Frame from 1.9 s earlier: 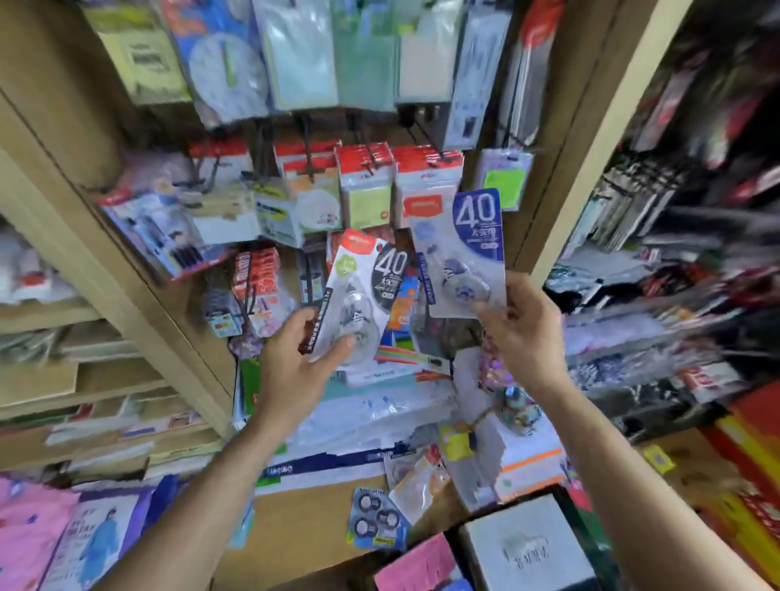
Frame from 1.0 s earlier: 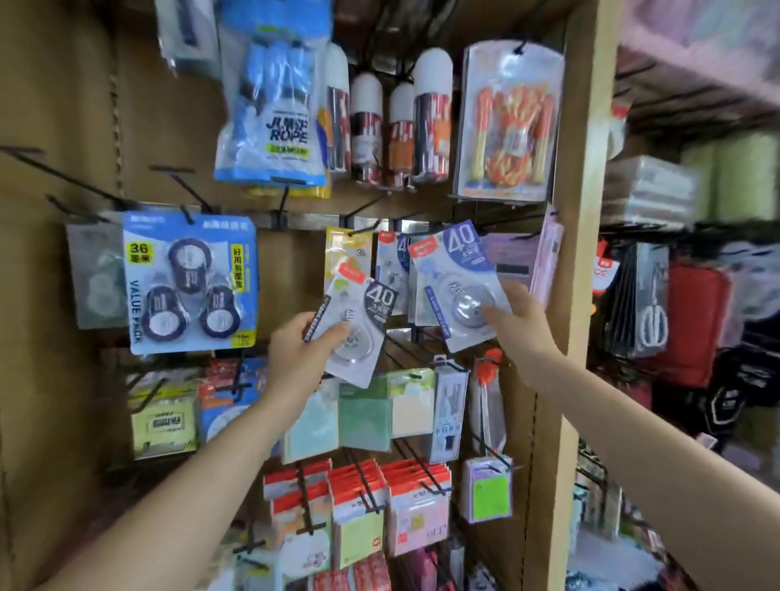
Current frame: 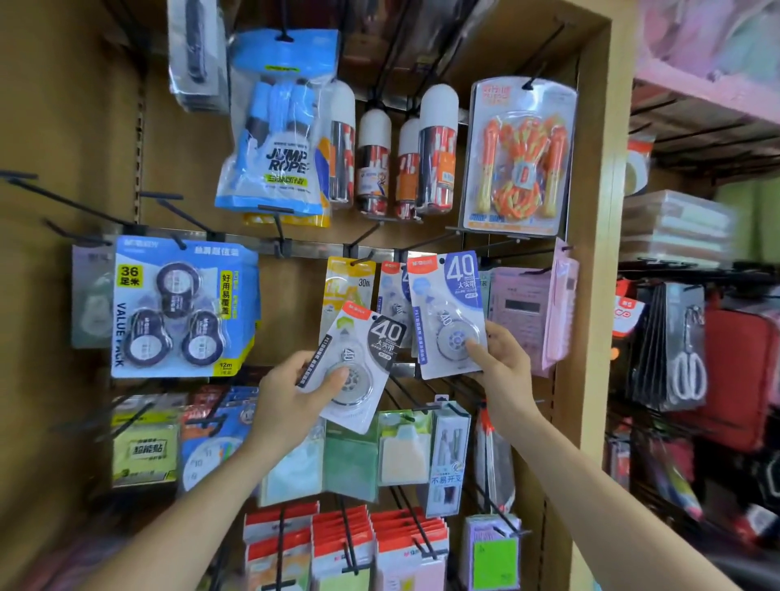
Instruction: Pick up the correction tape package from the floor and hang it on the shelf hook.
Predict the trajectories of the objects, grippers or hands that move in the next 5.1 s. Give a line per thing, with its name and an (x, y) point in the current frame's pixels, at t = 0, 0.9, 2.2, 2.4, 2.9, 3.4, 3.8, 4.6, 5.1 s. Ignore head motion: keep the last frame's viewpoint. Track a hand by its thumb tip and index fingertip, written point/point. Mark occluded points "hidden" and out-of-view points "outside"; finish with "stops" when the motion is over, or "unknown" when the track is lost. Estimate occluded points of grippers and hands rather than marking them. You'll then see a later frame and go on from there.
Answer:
blue 40m correction tape package: (446, 314) (433, 312) (401, 308) (401, 308) (401, 308) (401, 308) (401, 308) (401, 308) hidden
black-and-white 40m correction tape package: (353, 366) (354, 362) (465, 327) (469, 325) (461, 322) (449, 346) (445, 311) (446, 310) (405, 305)
left hand: (346, 372)/(336, 369) (344, 373)/(336, 357) (395, 403)/(384, 383) (393, 419)/(385, 410) (382, 424)/(380, 414) (380, 419)/(375, 417) (382, 418)/(371, 419) (367, 423)/(373, 422) (370, 422)/(373, 420)
right hand: (466, 341)/(471, 326) (453, 329)/(460, 323) (473, 351)/(478, 341) (481, 344)/(484, 328) (478, 342)/(481, 325) (465, 356)/(465, 343) (460, 322)/(462, 308) (447, 344)/(486, 300) (403, 346)/(405, 297)

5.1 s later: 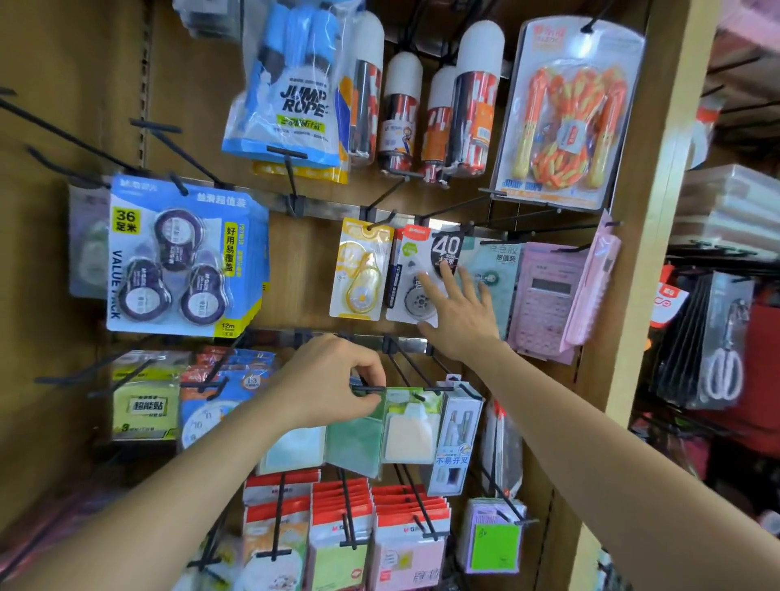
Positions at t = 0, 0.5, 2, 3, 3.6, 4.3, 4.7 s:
right hand: (417, 319)/(423, 267) (415, 341)/(418, 303) outside outside outside outside outside

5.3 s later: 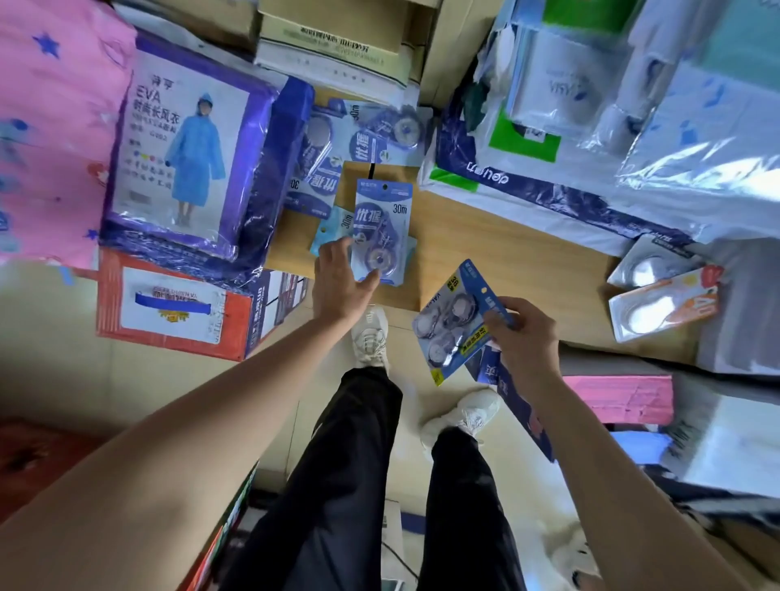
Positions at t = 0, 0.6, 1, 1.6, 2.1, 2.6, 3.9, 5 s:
blue three-piece correction tape value pack: (457, 322) (493, 338) (746, 366) hidden hidden hidden hidden hidden
purple 30m correction tape package: (380, 232) (380, 266) (369, 290) hidden hidden hidden hidden hidden
left hand: (376, 273)/(350, 246) (370, 293)/(349, 287) (343, 380)/(319, 323) unknown
right hand: (488, 316)/(491, 304) (532, 356)/(530, 336) outside unknown

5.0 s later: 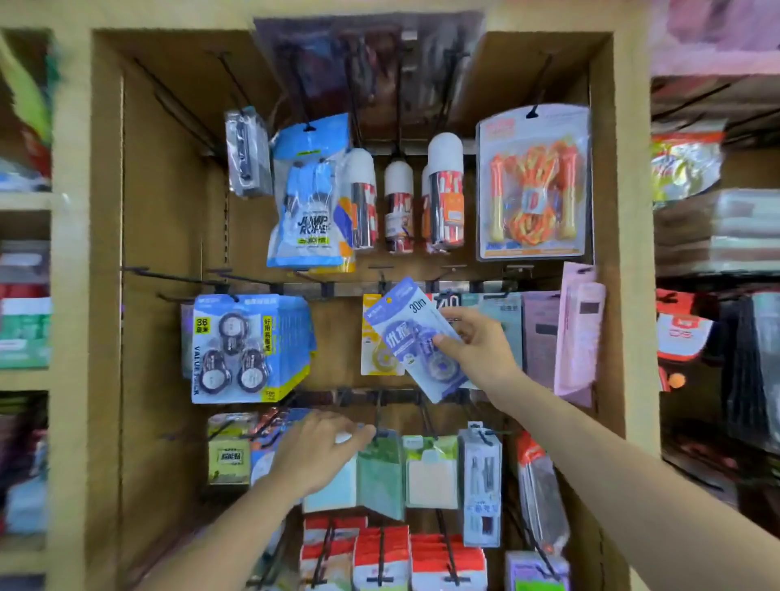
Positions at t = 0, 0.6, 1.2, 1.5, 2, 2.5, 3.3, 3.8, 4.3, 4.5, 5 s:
purple 30m correction tape package: (417, 339) (399, 338) (389, 334) (362, 318) (386, 334) stops
left hand: (372, 428)/(357, 433) (374, 431)/(352, 443) (372, 432)/(350, 445) (373, 431)/(349, 446) (372, 431)/(348, 445) (372, 427)/(343, 440) outside unknown
right hand: (435, 337)/(433, 319) (417, 333)/(420, 317) (405, 346)/(394, 308) (387, 363)/(378, 323) (375, 343)/(379, 310) (394, 380)/(391, 359) outside unknown

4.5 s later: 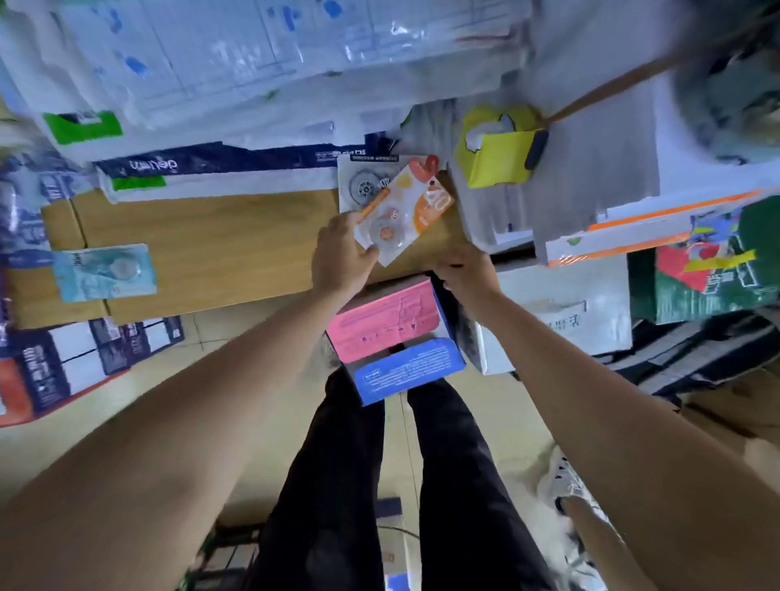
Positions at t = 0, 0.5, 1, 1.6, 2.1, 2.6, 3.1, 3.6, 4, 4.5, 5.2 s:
orange 40m correction tape package: (402, 212) (402, 226) (434, 295) (439, 301) (446, 314) (502, 325) hidden hidden hidden hidden hidden
black-and-white 40m correction tape package: (369, 183) (369, 183) (391, 184) (383, 228) (363, 254) (325, 292) hidden hidden hidden hidden hidden
left hand: (375, 251)/(360, 224) (376, 259)/(378, 260) (380, 227)/(374, 204) (368, 258)/(346, 210) (347, 275)/(333, 244) (308, 318)/(285, 295) unknown
right hand: (431, 264)/(438, 255) (403, 237)/(418, 231) (442, 313)/(457, 280) (446, 324)/(462, 289) (450, 336)/(459, 316) (507, 354)/(516, 320) unknown

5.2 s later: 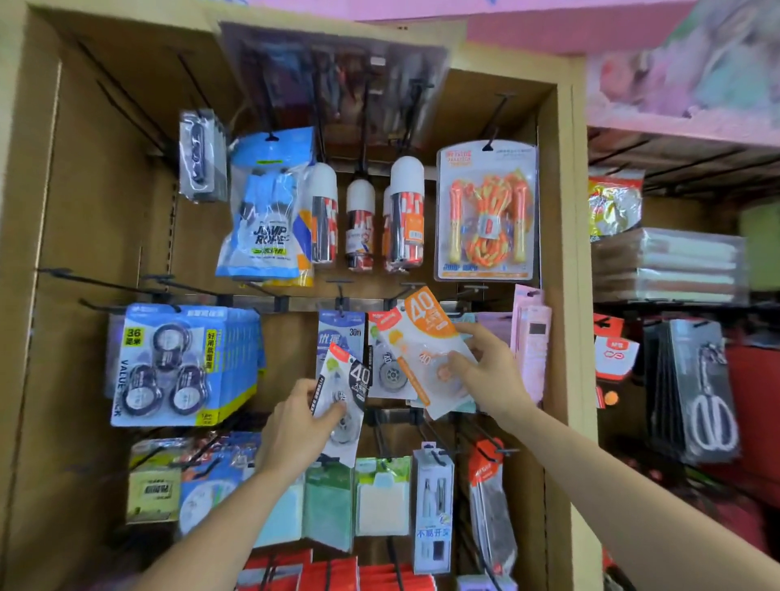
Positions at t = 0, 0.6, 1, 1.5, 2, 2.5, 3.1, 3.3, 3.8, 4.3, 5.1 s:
orange 40m correction tape package: (427, 351) (414, 365) (404, 355) (394, 351) (399, 352) (399, 352) (399, 352) (399, 352) (399, 352) hidden hidden
black-and-white 40m correction tape package: (340, 403) (330, 399) (326, 398) (334, 391) (346, 391) (424, 353) (417, 360) (413, 360) (402, 355) (390, 356) (406, 370)
left hand: (342, 399)/(323, 395) (335, 401)/(312, 399) (331, 405)/(309, 399) (330, 409)/(315, 396) (340, 411)/(325, 397) (370, 479)/(362, 473) (361, 474)/(359, 472) (361, 474)/(360, 471) (360, 474)/(361, 470) (360, 471)/(362, 467) (346, 509)/(358, 468)
right hand: (445, 352)/(449, 327) (438, 365)/(446, 350) (421, 358)/(426, 344) (403, 361)/(415, 355) (357, 409)/(360, 390) (439, 371)/(443, 351) (438, 374)/(438, 354) (432, 370)/(432, 352) (417, 362)/(424, 348) (378, 389)/(378, 351) (439, 543)/(426, 503)

